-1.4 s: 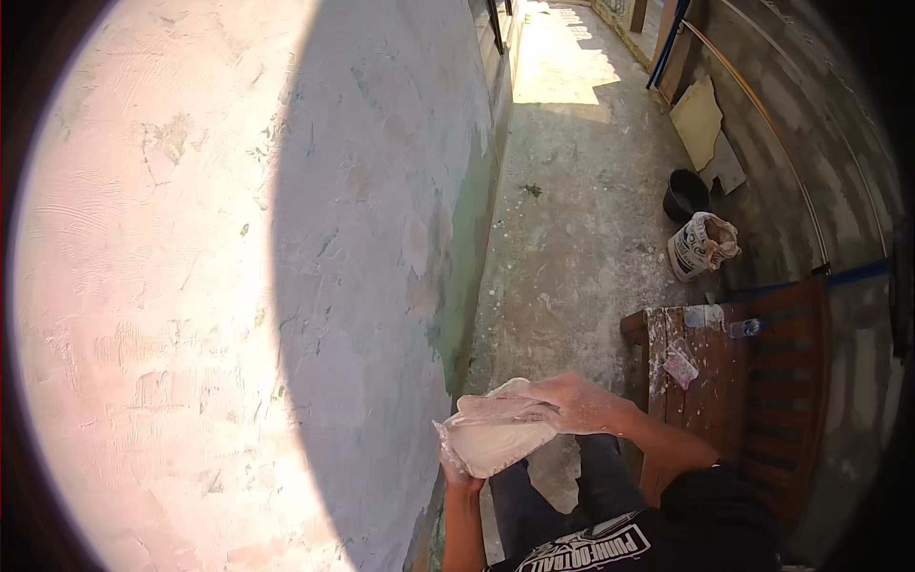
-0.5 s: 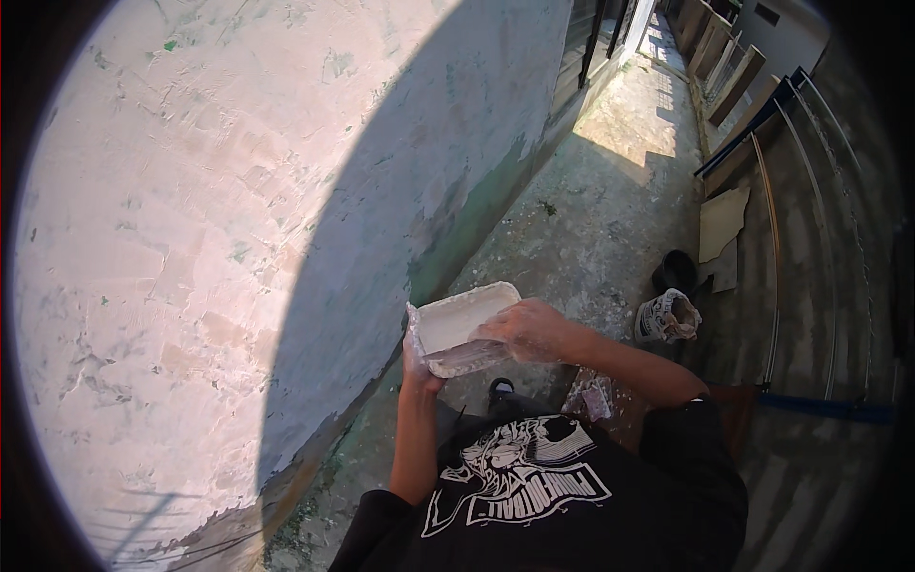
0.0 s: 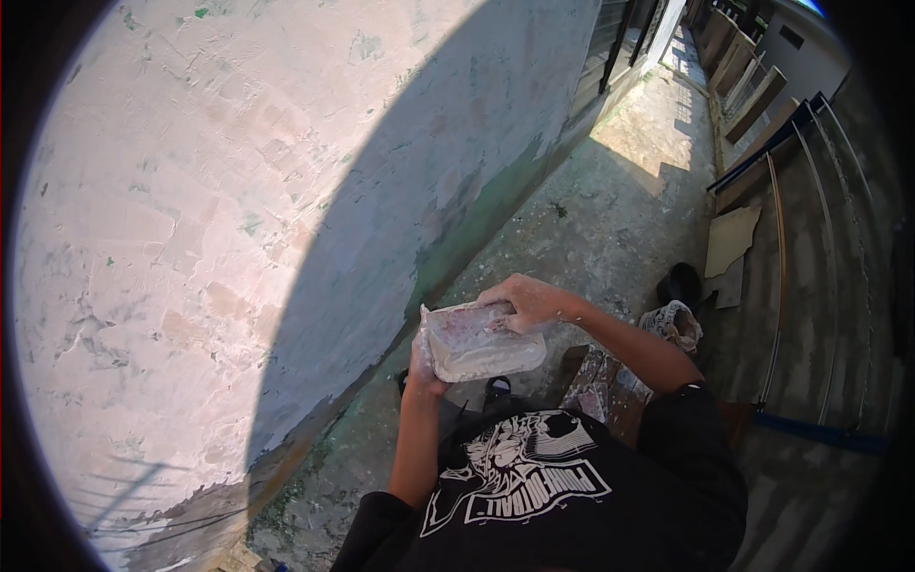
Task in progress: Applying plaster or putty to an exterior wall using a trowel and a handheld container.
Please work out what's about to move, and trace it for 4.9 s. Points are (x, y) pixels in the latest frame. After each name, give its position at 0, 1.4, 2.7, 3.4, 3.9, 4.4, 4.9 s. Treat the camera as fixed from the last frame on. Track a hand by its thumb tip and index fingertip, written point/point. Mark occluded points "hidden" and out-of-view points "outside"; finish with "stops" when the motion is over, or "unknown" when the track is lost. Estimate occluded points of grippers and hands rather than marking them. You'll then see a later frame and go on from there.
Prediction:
rectangular plastic putty tub: (485, 345) (478, 348) (439, 346) (394, 372) (390, 389) (401, 385) (400, 386)
plaster-coated flat scraper: (469, 325) (466, 332) (503, 272) (421, 267) (432, 268) (419, 292) (414, 308)
left hand: (421, 312)/(463, 310) (420, 323)/(460, 319) (384, 332)/(416, 325) (352, 358)/(370, 350) (344, 363)/(366, 358) (362, 356)/(388, 356) (362, 357)/(389, 356)
right hand: (501, 331)/(479, 311) (504, 349)/(489, 338) (511, 276)/(504, 261) (416, 289)/(425, 270) (431, 293)/(440, 274) (420, 316)/(427, 297) (415, 330)/(422, 313)

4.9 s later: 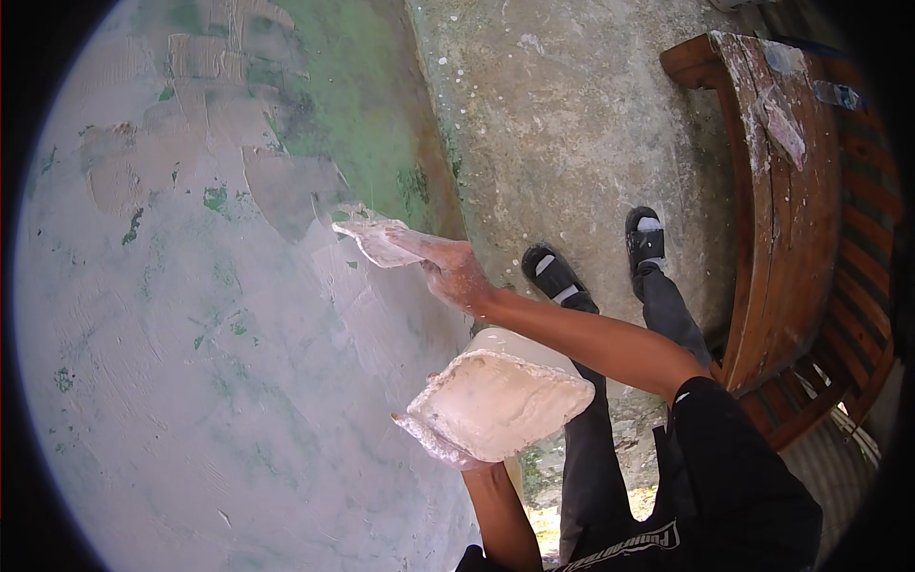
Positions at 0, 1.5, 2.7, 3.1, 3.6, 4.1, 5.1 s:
rectangular plastic putty tub: (499, 398) (560, 292) (571, 348) (514, 370) (497, 376) (507, 370) (509, 391)
plaster-coated flat scraper: (379, 242) (591, 367) (624, 236) (481, 140) (393, 258) (386, 233) (354, 234)
left hand: (401, 427)/(430, 377) (466, 328)/(507, 289) (481, 369)/(514, 325) (429, 403)/(454, 360) (412, 404)/(431, 370) (415, 396)/(439, 359) (414, 412)/(440, 374)
right hand: (425, 264)/(397, 235) (632, 391)/(610, 363) (651, 271)/(621, 228) (504, 178)/(493, 153) (433, 266)/(404, 242) (428, 265)/(400, 235) (406, 266)/(371, 238)

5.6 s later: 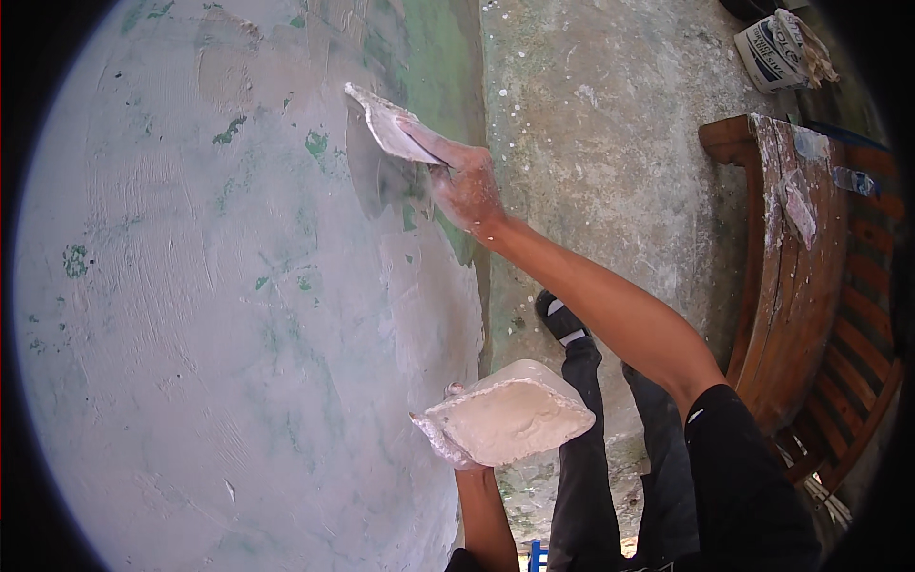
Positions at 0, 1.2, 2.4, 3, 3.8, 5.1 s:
rectangular plastic putty tub: (509, 415) (530, 391) (614, 367) (578, 376) (507, 382) (546, 381)
plaster-coated flat scraper: (390, 126) (578, 225) (621, 411) (609, 275) (410, 187) (444, 222)
left hand: (414, 426)/(449, 391) (439, 418)/(470, 377) (525, 355)/(574, 335) (484, 368)/(533, 343) (418, 388)/(451, 357) (443, 392)/(471, 361)
right hand: (443, 169)/(411, 125) (592, 267)/(586, 241) (677, 378)/(653, 382) (643, 290)/(617, 263) (446, 213)/(427, 175) (484, 227)/(455, 201)

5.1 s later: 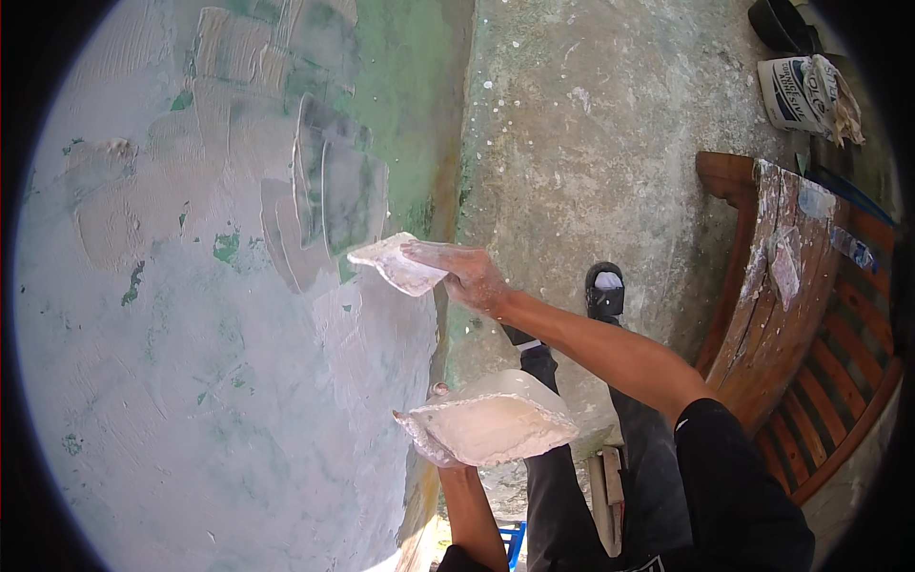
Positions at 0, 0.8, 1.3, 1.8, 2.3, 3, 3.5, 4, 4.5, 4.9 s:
rectangular plastic putty tub: (493, 420) (489, 418) (479, 422) (480, 426) (473, 430) (464, 441) (460, 442) (451, 445) (458, 453) (476, 476)
plaster-coated flat scraper: (400, 263) (427, 194) (417, 74) (376, 249) (368, 239) (397, 238) (394, 244) (408, 220) (375, 312) (412, 289)
left hand: (395, 424)/(423, 395) (399, 416)/(422, 385) (389, 418)/(428, 395) (412, 420)/(411, 391) (390, 424)/(416, 400) (387, 441)/(406, 407) (371, 437)/(401, 413) (368, 428)/(393, 420) (373, 438)/(402, 420) (393, 475)/(426, 454)
right hand: (444, 267)/(412, 244) (450, 222)/(441, 199) (437, 105)/(435, 89) (417, 276)/(390, 243) (406, 283)/(384, 246) (428, 276)/(407, 245) (427, 286)/(412, 249) (425, 263)/(422, 236) (424, 322)/(392, 303) (433, 310)/(428, 289)

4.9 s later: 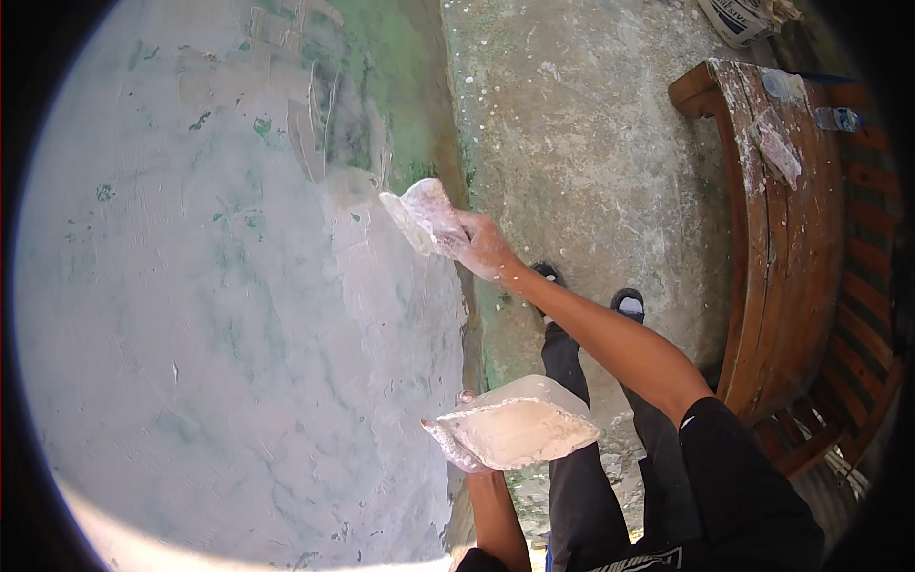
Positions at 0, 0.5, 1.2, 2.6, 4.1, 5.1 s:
rectangular plastic putty tub: (518, 425) (501, 423) (492, 420) (483, 414) (549, 276) (525, 154)
plaster-coated flat scraper: (423, 217) (376, 57) (378, 245) (390, 200) (556, 310) (543, 77)
left hand: (423, 430)/(458, 402) (423, 431)/(454, 402) (413, 416)/(447, 392) (409, 409)/(441, 389) (471, 278)/(512, 257) (444, 159)/(492, 139)
right hand: (445, 234)/(438, 218) (394, 71)/(386, 58) (409, 250)/(388, 234) (408, 223)/(395, 201) (580, 333)/(554, 311) (582, 90)/(550, 78)

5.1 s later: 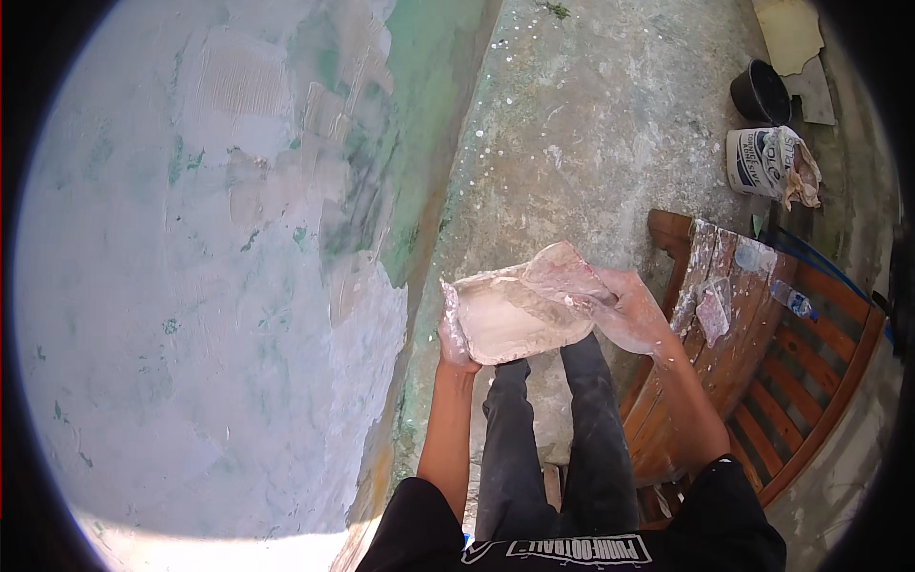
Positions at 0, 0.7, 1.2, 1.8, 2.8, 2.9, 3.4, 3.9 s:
rectangular plastic putty tub: (512, 313) (472, 276) (471, 206) (484, 146) (481, 122) (481, 118) (492, 125) (494, 127)
plaster-coated flat scraper: (559, 283) (541, 109) (530, 34) outside outside outside outside outside
left hand: (445, 293)/(490, 282) (388, 275)/(428, 250) (381, 198)/(426, 182) (392, 139)/(438, 128) unknown
right hand: (583, 311)/(565, 288) (537, 125)/(535, 110) (524, 43)/(523, 39) outside outside outside outside outside

